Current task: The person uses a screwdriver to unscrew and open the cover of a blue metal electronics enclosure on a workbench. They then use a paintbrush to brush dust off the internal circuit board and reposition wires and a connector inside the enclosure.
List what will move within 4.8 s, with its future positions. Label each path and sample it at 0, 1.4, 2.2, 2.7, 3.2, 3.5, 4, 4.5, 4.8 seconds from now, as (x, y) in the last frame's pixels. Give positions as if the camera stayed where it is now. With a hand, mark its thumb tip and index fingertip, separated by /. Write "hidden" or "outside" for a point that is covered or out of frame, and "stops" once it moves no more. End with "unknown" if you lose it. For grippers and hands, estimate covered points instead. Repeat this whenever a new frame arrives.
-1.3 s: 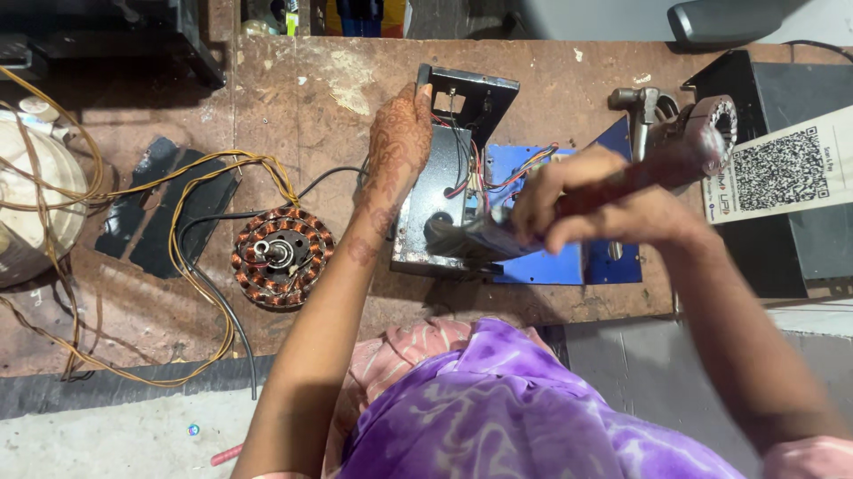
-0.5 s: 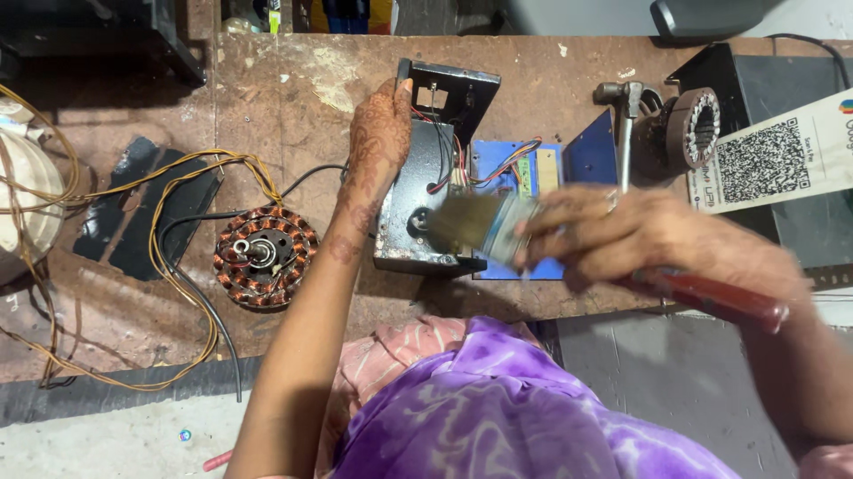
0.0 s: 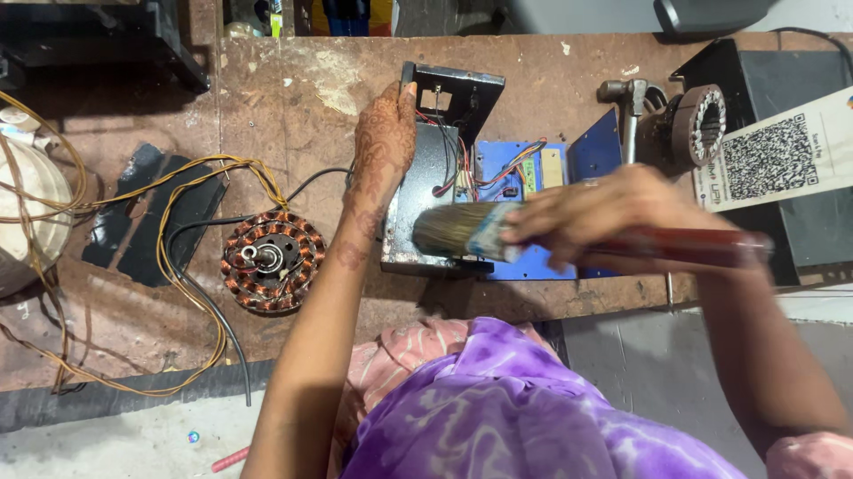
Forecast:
red-handled paintbrush: (566, 237) (566, 151) (611, 139) (583, 234) (551, 232) (636, 246) (631, 190) (701, 79) (617, 71)
black metal enclosure with circuit board: (440, 170) (439, 174) (422, 180) (401, 181) (398, 203) (399, 207) (398, 220) (426, 181) (426, 181)
left hand: (408, 85)/(409, 90) (409, 86)/(409, 88) (389, 104)/(373, 97) (363, 98)/(339, 93) (351, 119)/(344, 126) (352, 138)/(347, 145) (368, 152)/(354, 156) (345, 191)/(327, 174) (335, 173)/(333, 170)
right hand: (578, 245)/(569, 233) (559, 177)/(556, 170) (549, 162)/(550, 155) (538, 261)/(544, 254) (505, 262)/(509, 245) (587, 287)/(592, 273) (591, 241)/(593, 227) (744, 104)/(728, 97) (630, 53)/(666, 26)

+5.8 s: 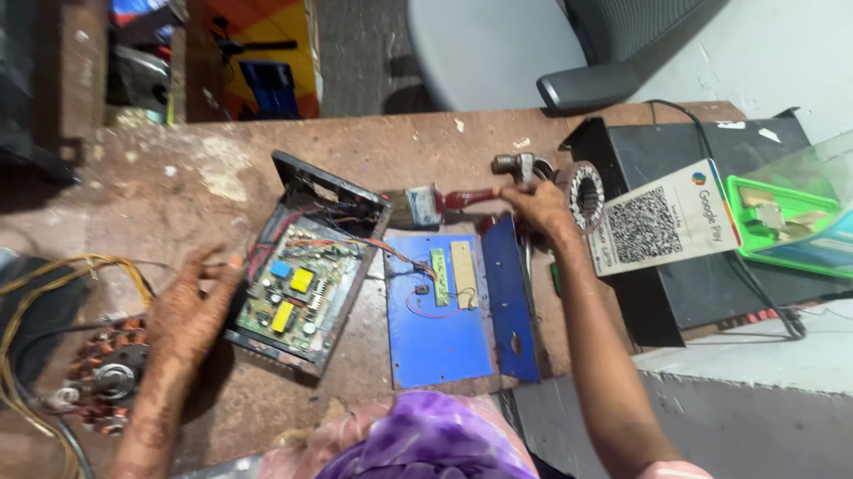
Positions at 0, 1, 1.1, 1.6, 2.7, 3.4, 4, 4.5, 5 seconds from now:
red-handled paintbrush: (443, 202) (425, 212) stops
black metal enclosure with circuit board: (304, 269) (305, 265) (306, 271) (320, 280) stops
left hand: (240, 266)/(218, 246) (273, 248)/(275, 223) (278, 238)/(284, 213) (264, 236)/(253, 214) (261, 230)/(243, 210) stops
right hand: (498, 193)/(510, 198) (515, 239)/(522, 225) (503, 215)/(512, 202) (302, 255)/(290, 252) (308, 248)/(298, 240) (352, 241)/(320, 239) (346, 250)/(296, 247) (346, 236)/(313, 233) (340, 245)/(281, 228)

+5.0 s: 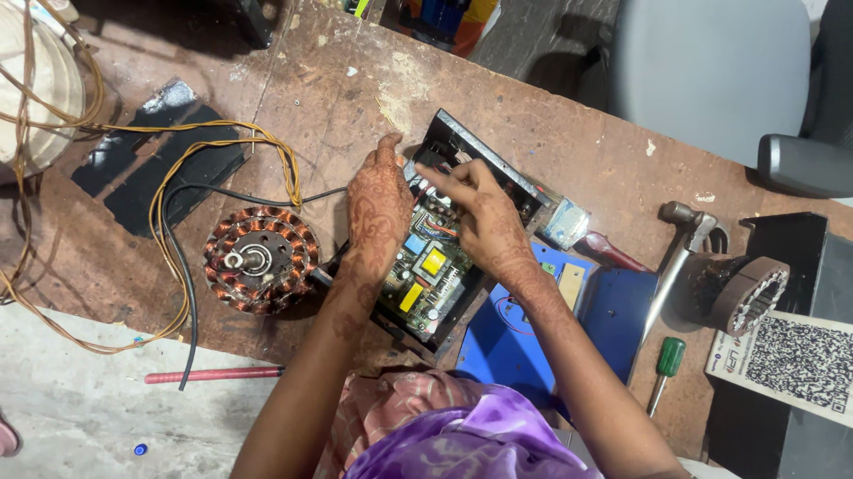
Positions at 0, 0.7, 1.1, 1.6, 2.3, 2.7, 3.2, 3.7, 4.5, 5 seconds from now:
black metal enclosure with circuit board: (436, 242) (432, 235) (432, 231) (434, 217) (409, 233) (417, 245) (415, 252) (420, 237) (435, 243) (443, 249)
left hand: (398, 163)/(394, 133) (398, 159)/(398, 136) (411, 162)/(411, 144) (423, 161)/(413, 127) (393, 189)/(405, 180) (399, 194)/(406, 196) (387, 207)/(397, 205) (406, 196)/(429, 152) (414, 209)/(413, 188) (420, 211)/(415, 193)
right hand: (471, 218)/(427, 177) (468, 200)/(447, 181) (437, 184)/(446, 181) (541, 155)/(543, 152) (592, 215)/(596, 207) (591, 229)/(602, 225) (601, 247)/(610, 230) (594, 261)/(605, 229) (448, 212)/(430, 200) (456, 217)/(450, 200)

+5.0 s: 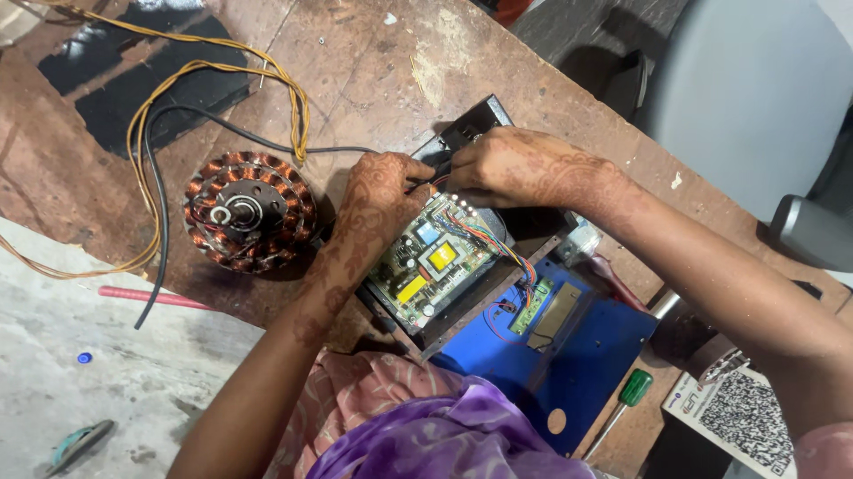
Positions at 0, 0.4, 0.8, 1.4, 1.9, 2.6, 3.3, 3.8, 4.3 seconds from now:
black metal enclosure with circuit board: (444, 236) (442, 232) (442, 228) (446, 221) (420, 214) (416, 205) (445, 204) (462, 232) (460, 249)
left hand: (429, 191)/(427, 170) (430, 189)/(431, 168) (430, 186)/(426, 165) (429, 178)/(430, 158) (409, 173)/(407, 151) (400, 166)/(399, 143) (435, 163)/(432, 141) (433, 190)/(441, 169) (433, 214)/(445, 177)
right hand: (466, 208)/(464, 188) (463, 203)/(449, 180) (463, 201)/(450, 181) (507, 136)/(495, 118) (618, 229)/(621, 218) (612, 222)/(613, 212) (554, 258)/(557, 242) (442, 246)/(483, 193) (467, 276)/(472, 212)

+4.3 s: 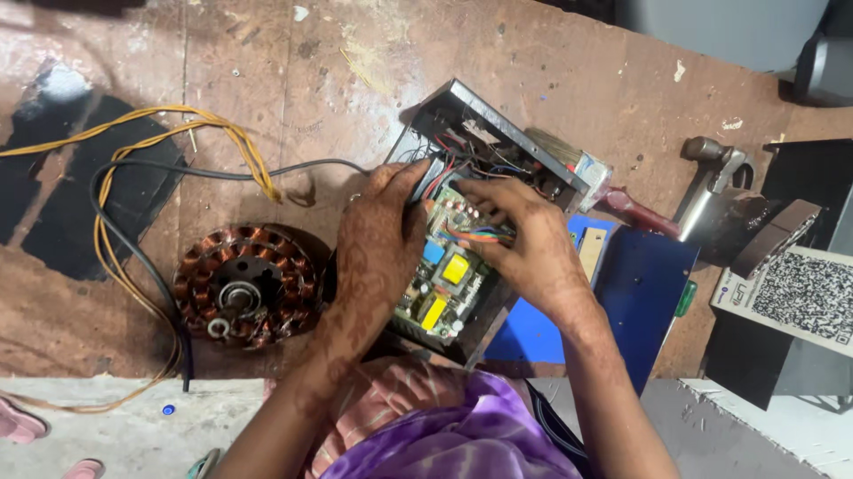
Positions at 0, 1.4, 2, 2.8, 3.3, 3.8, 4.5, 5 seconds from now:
black metal enclosure with circuit board: (464, 229) (467, 224) (457, 210) (453, 188) (457, 198) (457, 203) (443, 197) (410, 212)
left hand: (424, 203)/(422, 159) (439, 197)/(439, 184) (423, 186)/(430, 168) (421, 171)/(430, 150) (422, 182)/(431, 163) (424, 186)/(432, 168) (404, 270)/(425, 175) (394, 238)/(401, 177)
right hand: (479, 250)/(463, 183) (485, 301)/(490, 259) (484, 251)/(481, 236) (485, 235)/(485, 213) (483, 249)/(478, 246) (480, 252)/(477, 243) (431, 300)/(440, 283) (517, 277)/(527, 240)

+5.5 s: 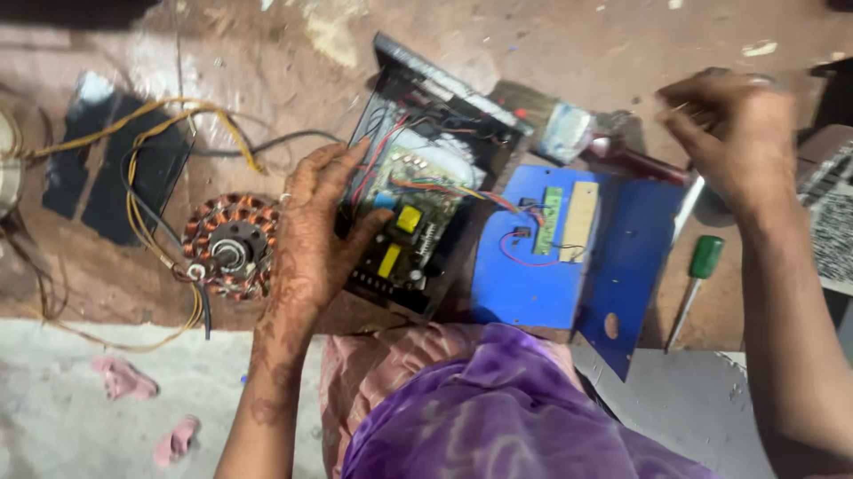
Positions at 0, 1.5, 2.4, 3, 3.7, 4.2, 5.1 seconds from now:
black metal enclosure with circuit board: (420, 186) (396, 188) stops
multicolored wire bundle with connector: (473, 194) (467, 190) (462, 174) (465, 187) (459, 189) (449, 207) (450, 213)
left hand: (386, 219)/(363, 144) (523, 273)/(541, 246) (506, 231)/(508, 217) (512, 236)/(506, 235) (510, 235)/(501, 231) (519, 228)/(516, 222) (512, 254)/(509, 231)
right hand: (656, 110)/(661, 88) (519, 242)/(530, 222) (525, 235)/(531, 228) (528, 294)/(540, 272) (527, 273)/(536, 261) (522, 236)/(530, 224) (526, 240)/(528, 212)

